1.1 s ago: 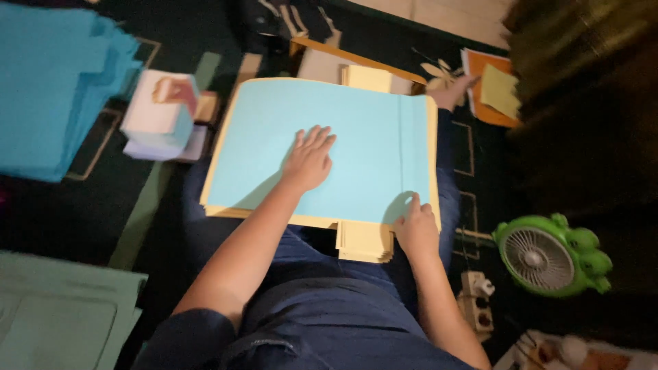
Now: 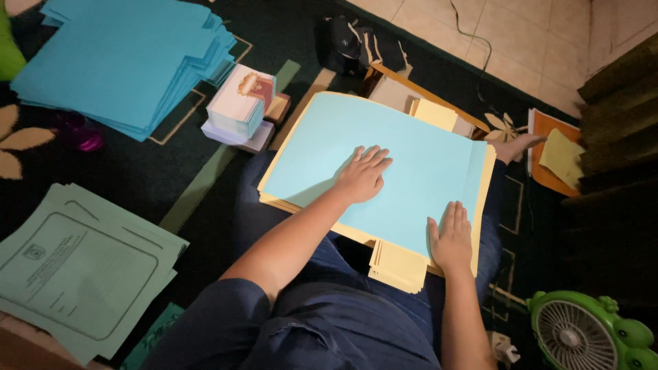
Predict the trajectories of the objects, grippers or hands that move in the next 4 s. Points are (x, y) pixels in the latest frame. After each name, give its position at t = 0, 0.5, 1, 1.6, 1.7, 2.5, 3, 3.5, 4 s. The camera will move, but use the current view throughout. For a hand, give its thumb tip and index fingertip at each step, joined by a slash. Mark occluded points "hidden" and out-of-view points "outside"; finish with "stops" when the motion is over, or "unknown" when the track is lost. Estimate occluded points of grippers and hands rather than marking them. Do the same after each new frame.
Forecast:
right hand: (430, 219)/(451, 208) (440, 181)/(458, 171) (432, 235)/(451, 219) (443, 165)/(460, 157) (444, 157)/(461, 150) (439, 182)/(454, 174) (391, 250)/(411, 211) (381, 266)/(394, 248) (392, 249)/(403, 227)

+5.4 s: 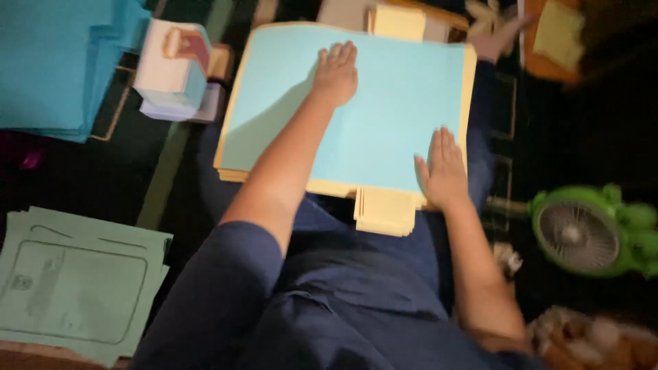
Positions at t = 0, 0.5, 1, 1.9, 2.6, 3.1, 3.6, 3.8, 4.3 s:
left hand: (353, 74)/(354, 53) (355, 149)/(352, 122) (350, 153)/(348, 125) (461, 148)/(457, 145) outside (413, 267)/(420, 251) (394, 342)/(490, 321) (459, 265)/(492, 264) (119, 236)/(111, 226)
right hand: (416, 161)/(437, 137) (412, 154)/(432, 129) (408, 83)/(431, 64) (391, 157)/(423, 138) (396, 155)/(419, 130) (390, 156)/(409, 132) (396, 155)/(418, 131) (404, 160)/(423, 138) (371, 160)/(394, 136)

